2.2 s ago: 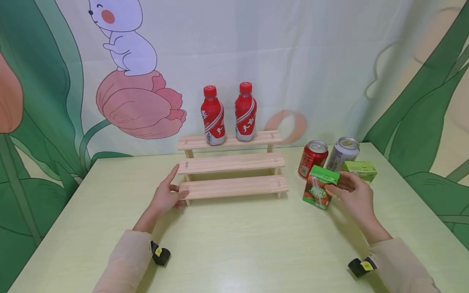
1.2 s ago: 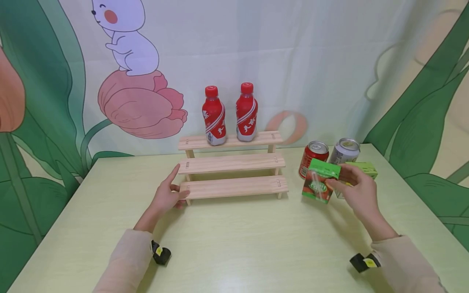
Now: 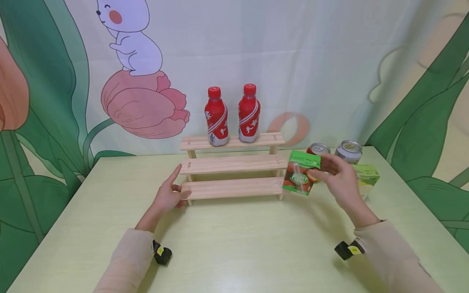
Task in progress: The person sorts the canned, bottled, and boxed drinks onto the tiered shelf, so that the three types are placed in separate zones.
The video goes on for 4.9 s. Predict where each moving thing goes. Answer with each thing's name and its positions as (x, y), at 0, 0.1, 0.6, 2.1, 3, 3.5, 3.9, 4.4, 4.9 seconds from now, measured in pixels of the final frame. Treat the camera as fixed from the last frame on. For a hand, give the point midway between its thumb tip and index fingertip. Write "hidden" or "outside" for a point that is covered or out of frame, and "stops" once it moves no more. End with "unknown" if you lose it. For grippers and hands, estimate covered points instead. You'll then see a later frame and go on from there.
green and red juice carton: (300, 173) (299, 172) (288, 167) (256, 153) (233, 150) (223, 150) (221, 151) stops
right hand: (307, 160) (305, 159) (295, 155) (262, 141) (240, 138) (231, 136) stops

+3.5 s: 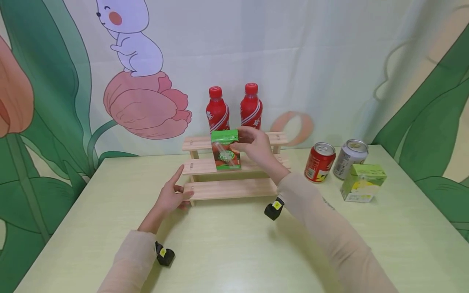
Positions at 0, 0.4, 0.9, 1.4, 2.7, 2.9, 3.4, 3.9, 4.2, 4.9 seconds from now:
right hand: (233, 136) (230, 137) (228, 137) (232, 137) (257, 155) (260, 158) (270, 167) (281, 174) (289, 176) (313, 180)

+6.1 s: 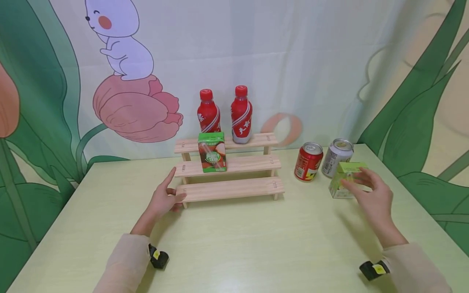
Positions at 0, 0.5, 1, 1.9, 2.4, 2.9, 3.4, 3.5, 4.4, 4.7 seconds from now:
light green and yellow drink carton: (347, 179) (347, 179) (347, 179) (349, 180) (348, 180) (344, 181) (337, 180) (336, 180) (313, 174) (306, 173)
right hand: (342, 171) (351, 167) (348, 162) (343, 164) (343, 163) (340, 162) unknown

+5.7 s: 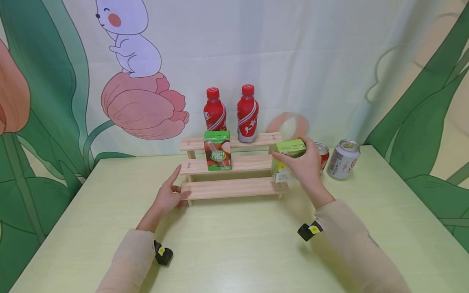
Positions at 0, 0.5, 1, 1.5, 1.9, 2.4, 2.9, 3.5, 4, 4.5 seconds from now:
light green and yellow drink carton: (288, 160) (275, 154) (265, 150) (257, 148) (252, 148) stops
right hand: (283, 144) (271, 137) (261, 134) (253, 132) (248, 131) (247, 132) (250, 135) (260, 143) (273, 149) (289, 157)

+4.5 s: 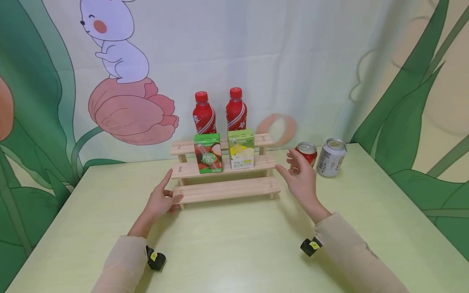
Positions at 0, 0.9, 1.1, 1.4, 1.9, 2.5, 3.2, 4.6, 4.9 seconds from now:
red drink can: (306, 155) (306, 155) (306, 155) (306, 155) (303, 161) (302, 162) (303, 161) (291, 167) (286, 168)
right hand: (278, 157) (297, 157) (300, 156) (303, 153) (299, 153) (300, 153) (301, 153) (289, 159) (283, 160)

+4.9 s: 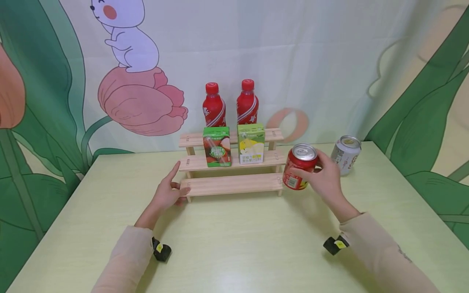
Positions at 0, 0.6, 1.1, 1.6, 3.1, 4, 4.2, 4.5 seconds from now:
red drink can: (300, 167) (285, 169) (271, 171) (256, 171) (221, 171) stops
right hand: (294, 157) (280, 160) (266, 161) (253, 162) (220, 161) (216, 163) (218, 163) (222, 162)

